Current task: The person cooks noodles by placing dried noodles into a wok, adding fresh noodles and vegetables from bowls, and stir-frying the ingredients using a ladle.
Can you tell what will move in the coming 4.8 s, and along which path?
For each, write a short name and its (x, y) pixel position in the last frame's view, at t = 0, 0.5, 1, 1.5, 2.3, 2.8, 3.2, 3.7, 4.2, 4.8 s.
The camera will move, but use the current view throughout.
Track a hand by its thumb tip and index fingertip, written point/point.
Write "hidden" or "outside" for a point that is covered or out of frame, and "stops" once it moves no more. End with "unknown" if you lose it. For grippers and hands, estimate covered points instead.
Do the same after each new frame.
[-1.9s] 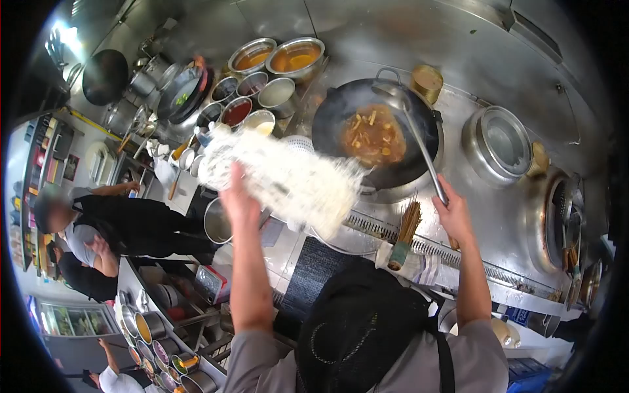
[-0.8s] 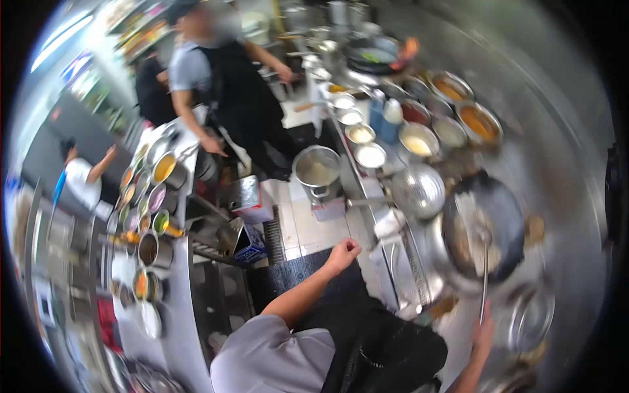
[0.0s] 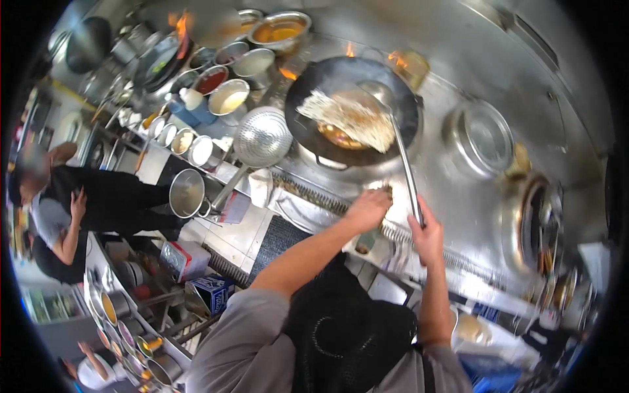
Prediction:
long metal ladle: (401, 149) (412, 153) (436, 123) (390, 148) (375, 166) (361, 182) (373, 172) (344, 145) (360, 149) (365, 166)
left hand: (383, 209)/(389, 200) (375, 193)/(378, 188) (320, 120)/(319, 112) (262, 150)/(264, 145) unknown
right hand: (411, 217)/(419, 196) (448, 201)/(444, 177) (449, 179)/(450, 157) (423, 190)/(416, 168) unknown

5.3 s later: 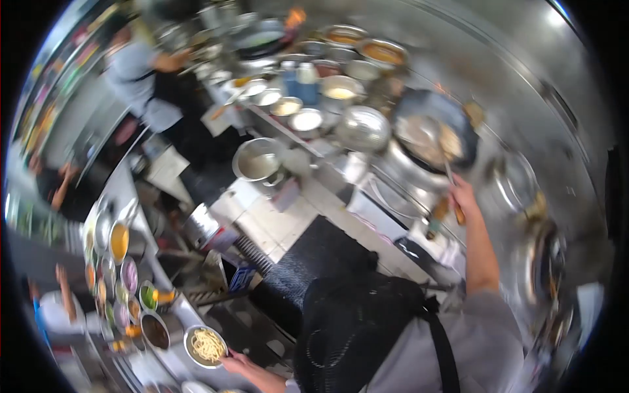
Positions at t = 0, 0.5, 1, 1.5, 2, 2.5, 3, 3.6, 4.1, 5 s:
long metal ladle: (446, 165) (459, 152) (440, 148) (482, 177) (456, 163) (449, 143) (465, 164) (468, 167) (470, 170) (480, 178)
steel noodle bowl: (206, 347) (234, 250) (286, 200) (320, 173) (324, 176) (343, 165) (361, 153) (409, 119) (431, 107) (476, 68)
fresh yellow noodles: (206, 346) (232, 250) (282, 203) (314, 178) (315, 183) (331, 175) (345, 164) (392, 130) (414, 112) (439, 147)
left hand: (218, 351)/(220, 347) (240, 269)/(239, 266) (284, 226)/(279, 221) (313, 200)/(309, 195) (315, 203)/(308, 193) (332, 194)/(326, 183) (349, 180)/(342, 170) (391, 139)/(389, 133) (413, 119)/(410, 115) (454, 75)/(458, 72)
right hand: (449, 184)/(452, 172) (460, 171)/(463, 165) (462, 185)/(460, 168) (506, 207)/(503, 191) (462, 192)/(464, 184) (457, 163)/(458, 157) (482, 198)/(482, 184) (484, 203)/(484, 187) (484, 208)/(485, 191) (492, 215)/(494, 198)

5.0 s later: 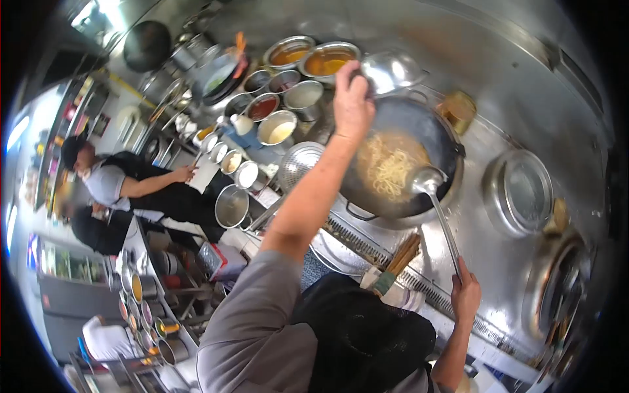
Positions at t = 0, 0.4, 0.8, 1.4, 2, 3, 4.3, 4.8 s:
long metal ladle: (443, 224) (433, 186) (410, 176) (397, 188) (396, 205) (408, 217) (410, 179) (406, 183)
steel noodle bowl: (388, 73) (320, 157) (185, 303) (194, 379) stops
left hand: (364, 93)/(364, 87) (308, 173)/(303, 165) (201, 307)/(197, 305) (206, 372)/(210, 369) (166, 372)/(165, 367) (318, 245)/(322, 235) outside (160, 381)/(163, 390)
right hand: (457, 277)/(461, 255) (446, 250)/(452, 230) (416, 211)/(420, 193) (421, 211)/(424, 188) (413, 236)/(415, 213) (415, 265)/(418, 257) (420, 213)/(426, 196) (413, 218)/(420, 202)

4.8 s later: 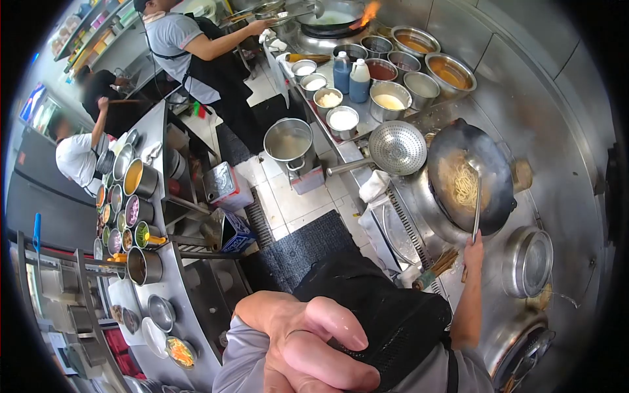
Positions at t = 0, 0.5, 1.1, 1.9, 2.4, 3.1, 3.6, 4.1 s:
left hand: (318, 387)/outside (244, 375)/(252, 390) (233, 334)/(210, 295) (330, 349)/(296, 371) (371, 303)/(364, 367) (235, 342)/(279, 338) (295, 239)/(319, 259) (139, 296)/(182, 278)

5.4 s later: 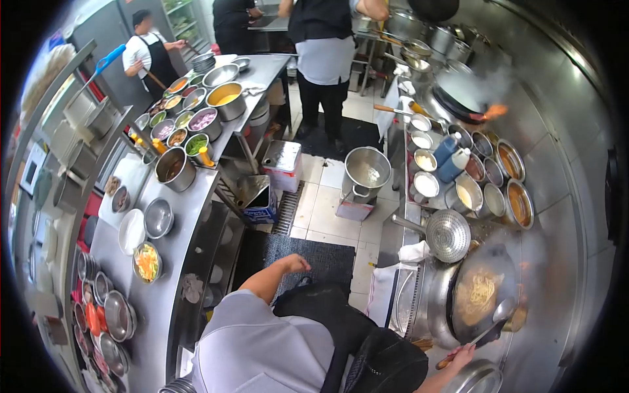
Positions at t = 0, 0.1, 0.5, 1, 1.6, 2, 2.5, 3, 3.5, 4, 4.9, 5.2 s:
long metal ladle: (484, 334) (487, 323) (463, 332) (465, 371) (479, 316) (477, 325) hidden hidden hidden hidden (474, 327) (473, 340)
steel vegetable bowl: (147, 262) (147, 262) (147, 262) (147, 262) (147, 262) (147, 262) (147, 262) (147, 262) (147, 262) (196, 264) (468, 278) (492, 284)
chopped cabbage and carrots: (147, 262) (147, 262) (147, 262) (147, 262) (147, 262) (147, 262) (147, 262) (147, 262) (147, 262) (199, 265) (464, 274) (467, 285)
left hand: (302, 268)/(309, 267) (289, 277)/(296, 275) (300, 281)/(306, 276) (428, 311)/(448, 306) (437, 312)/(462, 304) (434, 311)/(458, 301) unknown
right hand: (469, 341)/(475, 340) (473, 335)/(478, 333) (447, 362)/(460, 350) outside/(466, 392) (466, 333)/(470, 330) (467, 334)/(474, 328) unknown

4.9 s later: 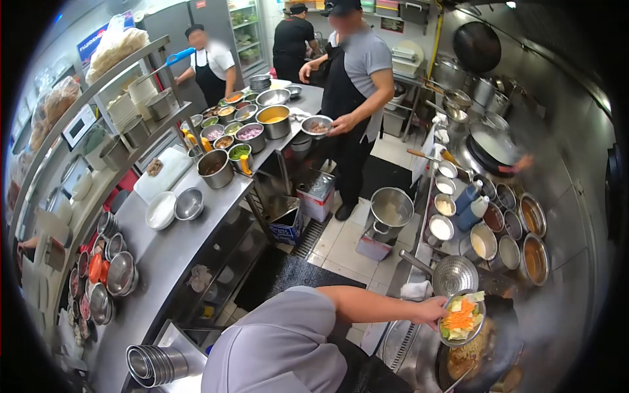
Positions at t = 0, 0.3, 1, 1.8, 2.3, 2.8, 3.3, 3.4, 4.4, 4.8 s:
long metal ladle: (462, 377) (458, 391) outside hidden hidden (460, 363) (451, 371) (453, 371) (468, 382) (442, 391)
steel vegetable bowl: (461, 318) (485, 328) (535, 343) (277, 189) (197, 213) (138, 231) (138, 231) (138, 231) hidden hidden
chopped cabbage and carrots: (461, 317) (464, 332) (468, 357) stops

